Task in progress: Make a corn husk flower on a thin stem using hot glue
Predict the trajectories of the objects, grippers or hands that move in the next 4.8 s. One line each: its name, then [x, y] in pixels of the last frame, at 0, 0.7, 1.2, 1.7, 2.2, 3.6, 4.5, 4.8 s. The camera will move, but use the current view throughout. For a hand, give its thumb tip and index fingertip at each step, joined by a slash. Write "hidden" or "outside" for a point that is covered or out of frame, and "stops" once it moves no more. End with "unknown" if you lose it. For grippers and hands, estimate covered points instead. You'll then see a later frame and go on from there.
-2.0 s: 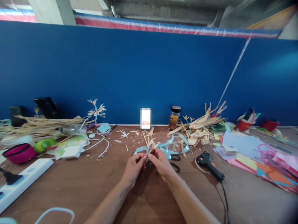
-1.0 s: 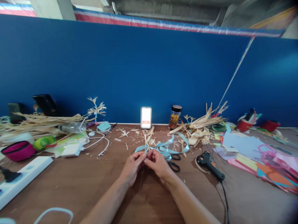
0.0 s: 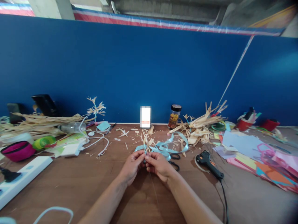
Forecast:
left hand: [146, 154]/[148, 155] [142, 150]/[143, 148] [142, 152]/[144, 150] [143, 152]/[144, 151] [144, 153]/[144, 152] [144, 154]/[146, 153] [147, 156]/[149, 154] [148, 157]/[149, 156]

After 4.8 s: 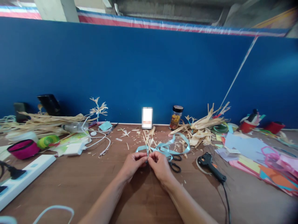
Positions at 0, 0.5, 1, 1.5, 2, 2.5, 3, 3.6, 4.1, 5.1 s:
left hand: [149, 158]/[150, 156] [149, 158]/[146, 162] [148, 157]/[149, 159] [146, 156]/[146, 160] [146, 158]/[146, 162] [149, 159]/[147, 164] [147, 156]/[146, 160] [146, 154]/[146, 157] [147, 157]/[147, 161] [149, 157]/[149, 162]
right hand: [149, 158]/[149, 159] [150, 160]/[151, 155] [150, 159]/[150, 158] [149, 157]/[147, 158] [150, 159]/[149, 161] [150, 159]/[150, 161] [160, 151]/[158, 147] [147, 156]/[148, 158] [147, 158]/[148, 160] [149, 157]/[150, 156]

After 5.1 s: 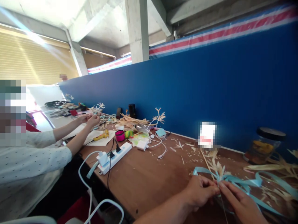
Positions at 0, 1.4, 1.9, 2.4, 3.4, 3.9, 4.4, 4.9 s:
left hand: [222, 187]/[219, 193] [226, 195]/[220, 196] [225, 194]/[218, 195] [226, 197]/[220, 198] [229, 199]/[221, 198] [227, 194]/[220, 197] [225, 193]/[223, 195] [227, 195]/[222, 197]
right hand: [219, 186]/[217, 185] [222, 184]/[224, 195] [221, 183]/[222, 193] [220, 185]/[223, 193] [221, 185]/[221, 190] [221, 183]/[222, 191] [226, 188]/[221, 189] [226, 189]/[225, 195]

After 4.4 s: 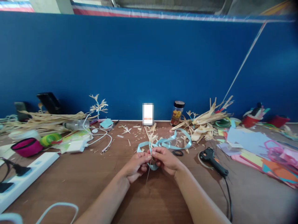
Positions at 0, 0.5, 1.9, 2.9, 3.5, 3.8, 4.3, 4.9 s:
corn husk flower on thin stem: [151, 144] [153, 145] [154, 144] [161, 141] [162, 141] [160, 141] [158, 143] [153, 144]
light blue ribbon: [163, 141] [163, 142] [164, 142] [160, 147] [158, 145] [161, 146] [158, 146] [154, 146]
left hand: [152, 156]/[152, 158] [154, 157]/[152, 160] [153, 156]/[152, 160] [156, 172]/[154, 175] [124, 135]/[128, 129] [158, 143]/[153, 138] [159, 155]/[158, 156] [156, 154]/[154, 156]
right hand: [152, 153]/[151, 154] [153, 153]/[154, 157] [154, 151]/[154, 155] [163, 147]/[162, 150] [164, 146]/[162, 149] [163, 146]/[161, 150] [159, 150]/[159, 153] [155, 150]/[156, 154]

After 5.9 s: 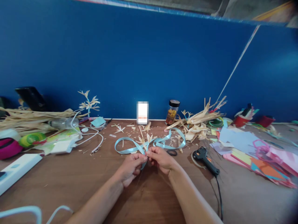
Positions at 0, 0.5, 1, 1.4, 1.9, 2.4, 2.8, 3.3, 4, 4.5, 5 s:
left hand: [148, 157]/[146, 162] [147, 160]/[144, 165] [148, 159]/[144, 163] [148, 159]/[147, 164] [147, 160]/[145, 161] [146, 161]/[141, 158] [145, 162]/[143, 157] [146, 162]/[141, 166] [148, 161]/[142, 165] stops

